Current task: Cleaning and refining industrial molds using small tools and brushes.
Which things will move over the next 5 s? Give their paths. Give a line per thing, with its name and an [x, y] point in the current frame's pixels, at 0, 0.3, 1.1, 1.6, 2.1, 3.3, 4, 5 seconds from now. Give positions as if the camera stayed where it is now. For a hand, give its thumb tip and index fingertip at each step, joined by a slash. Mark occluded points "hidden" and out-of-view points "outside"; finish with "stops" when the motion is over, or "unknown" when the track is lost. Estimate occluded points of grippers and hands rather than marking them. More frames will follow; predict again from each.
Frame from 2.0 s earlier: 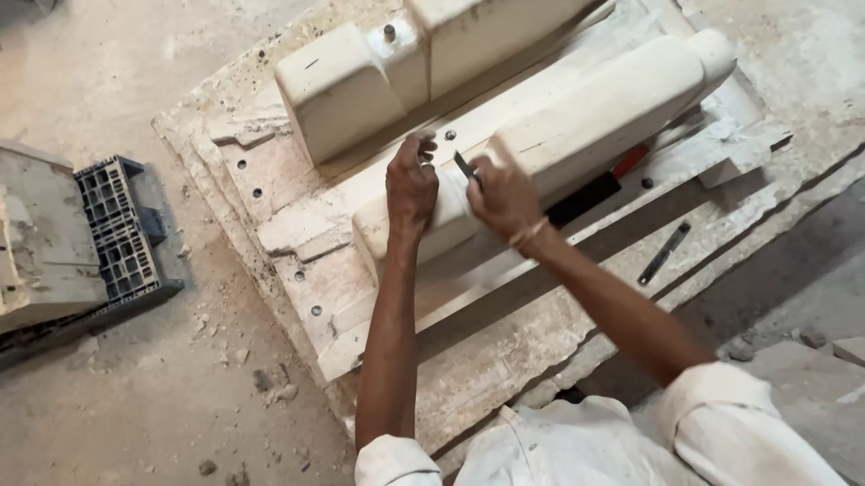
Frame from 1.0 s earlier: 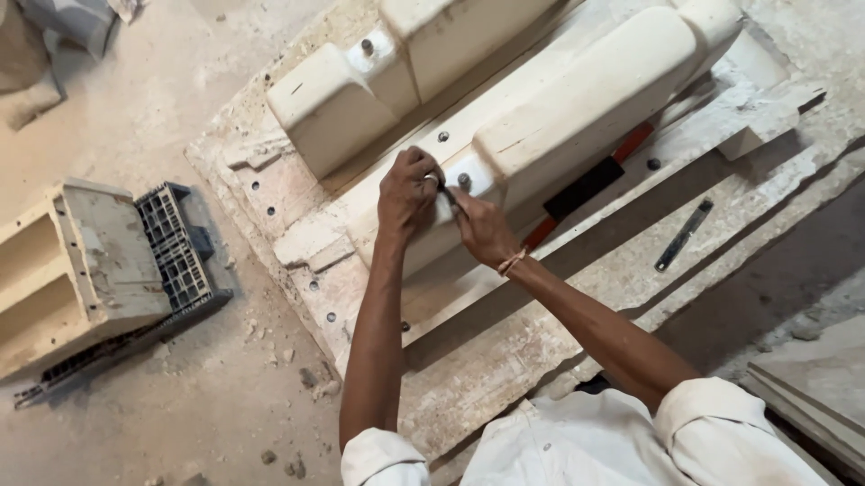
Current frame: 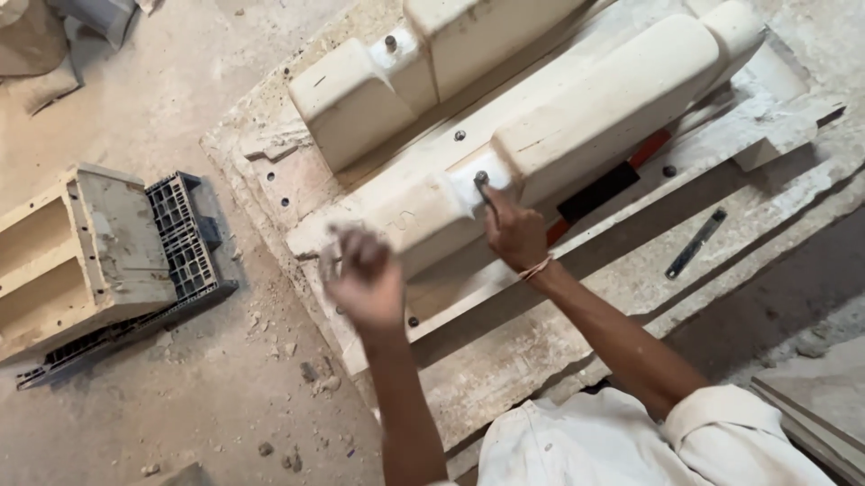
small black scraper blade: [487, 200] [464, 187] [451, 172] [454, 178] [473, 151] [452, 165] [449, 158] [460, 151]
left hand: [335, 237]/[340, 225] [362, 291]/[356, 280] [382, 205]/[382, 196] [379, 206]/[381, 198] [376, 209]/[378, 202] stops
right hand: [488, 206]/[486, 182] [469, 199]/[466, 180] [455, 180]/[448, 151] [460, 178]/[446, 151] [484, 138]/[483, 140] [472, 156]/[465, 160] [466, 161]/[462, 167] [478, 153]/[474, 158]

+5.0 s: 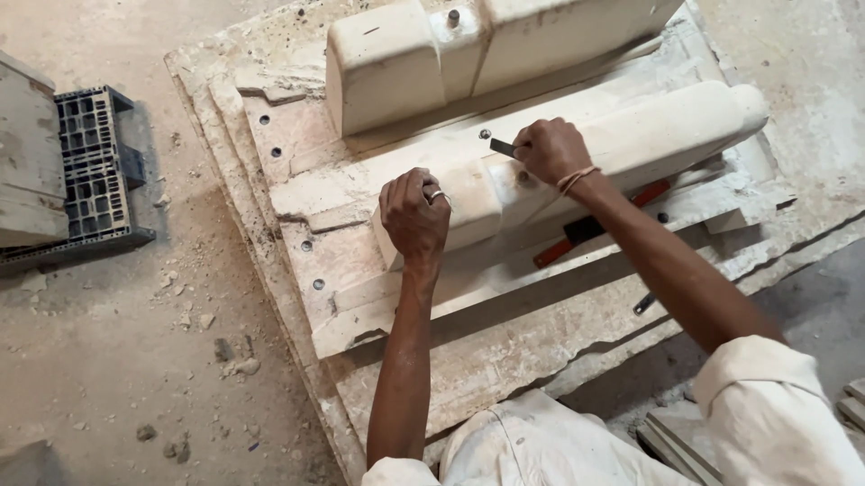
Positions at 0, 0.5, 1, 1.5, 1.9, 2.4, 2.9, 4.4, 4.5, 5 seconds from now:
small black scraper blade: [504, 149] [548, 154] [542, 171] [535, 189] [531, 180] [538, 160] [526, 168] [510, 201] [537, 200] [522, 209]
right hand: [522, 155]/[515, 160] [555, 164]/[557, 153] [542, 184]/[539, 159] [543, 185]/[542, 170] [534, 187]/[530, 163] [537, 167]/[536, 149] [535, 174]/[528, 176] [512, 205]/[513, 194] [528, 199]/[530, 190] [519, 201]/[523, 187]

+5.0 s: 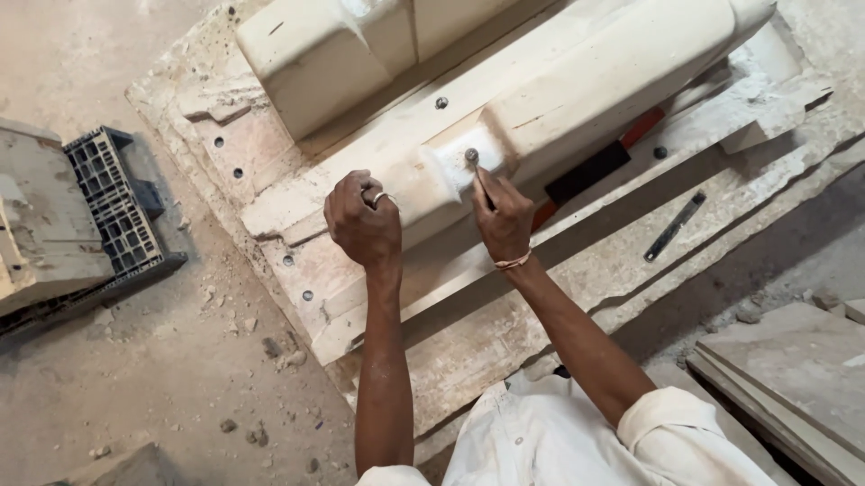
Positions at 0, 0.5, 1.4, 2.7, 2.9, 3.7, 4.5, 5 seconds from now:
small black scraper blade: [482, 189] [490, 187] [492, 192] [502, 159] [482, 181] [489, 175] [482, 179] [478, 174]
left hand: [365, 192]/[369, 181] [367, 191]/[368, 178] [365, 195]/[369, 185] [363, 192]/[367, 181] [366, 194]/[367, 179] [471, 160]/[487, 140] [473, 161]/[478, 139] [469, 163]/[467, 140]
right hand: [477, 181]/[479, 165] [483, 177]/[486, 162] [492, 181]/[493, 161] [496, 168]/[499, 163] [489, 176]/[491, 162] [489, 185]/[483, 197] [479, 182]/[477, 186] [475, 180]/[473, 185]

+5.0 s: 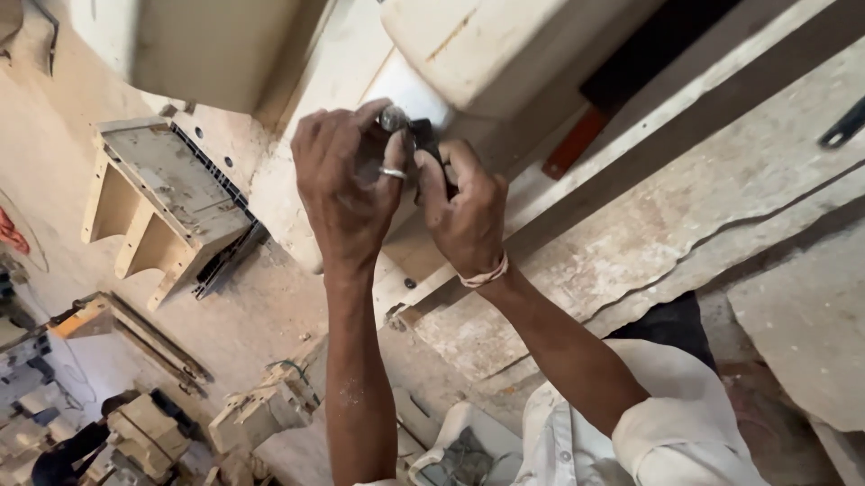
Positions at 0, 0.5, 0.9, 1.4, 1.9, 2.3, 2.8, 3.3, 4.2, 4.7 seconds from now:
small black scraper blade: [427, 142] [447, 127] [426, 135] [429, 126] [427, 134] [408, 146] [431, 132] [427, 129] [439, 198] [370, 129]
left hand: [401, 134]/[380, 102] [390, 128]/[380, 100] [391, 128]/[382, 102] [394, 125]/[377, 106] [390, 126]/[378, 111] [380, 126]/[376, 108] [383, 123]/[380, 102] [382, 120]/[379, 102] [393, 141]/[385, 110] [313, 155]/[331, 164]
right hand: [422, 155]/[425, 160] [443, 145]/[434, 159] [425, 147]/[427, 155] [425, 136]/[429, 140] [429, 145]/[430, 146] [420, 157]/[415, 156] [429, 143]/[435, 147] [428, 145]/[431, 157] [430, 211]/[447, 217] [385, 131]/[395, 138]

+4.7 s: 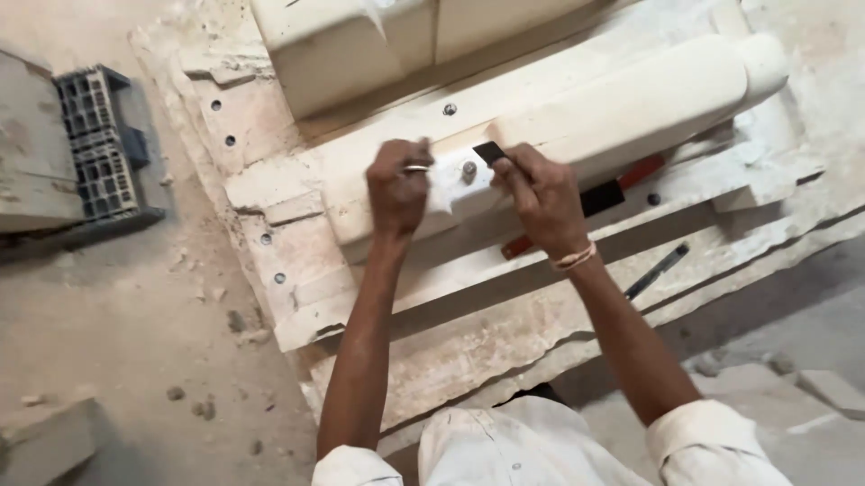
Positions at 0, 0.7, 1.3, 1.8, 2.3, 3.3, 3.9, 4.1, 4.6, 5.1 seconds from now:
small black scraper blade: [492, 155] [482, 164] [489, 164] [486, 167] [482, 173] [480, 162] [486, 159] [479, 165] [467, 161] [497, 147]
left hand: [434, 154]/[434, 166] [430, 195]/[423, 197] [414, 234]/[408, 223] [410, 234]/[403, 222] [403, 226]/[400, 218] [403, 235]/[408, 224] [397, 230]/[403, 223] stops
right hand: [506, 158]/[499, 167] [491, 158]/[485, 152] [480, 174]/[493, 163] [475, 177]/[491, 164] [476, 179]/[494, 173] [467, 168]/[488, 165] [474, 164]/[494, 164] [471, 168]/[487, 165] [458, 164]/[475, 164] [487, 153]/[505, 159]

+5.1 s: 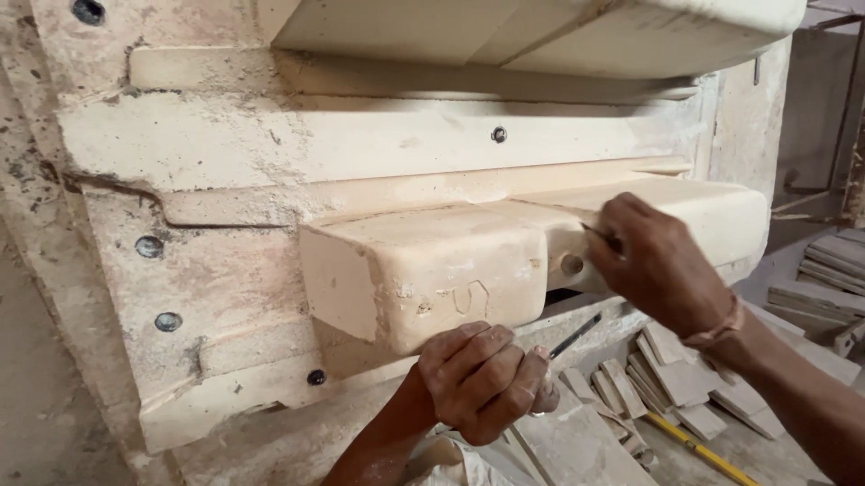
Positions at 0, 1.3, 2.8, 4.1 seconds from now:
small black scraper blade: [601, 236] [596, 254] [591, 258] [604, 250]
left hand: [541, 366]/[533, 354] [548, 317]/[538, 305] [524, 310]/[518, 294] [524, 309]/[525, 288]
right hand: [585, 237]/[604, 254] [602, 256]/[592, 243] [599, 252]/[587, 244] [596, 234]/[591, 232]

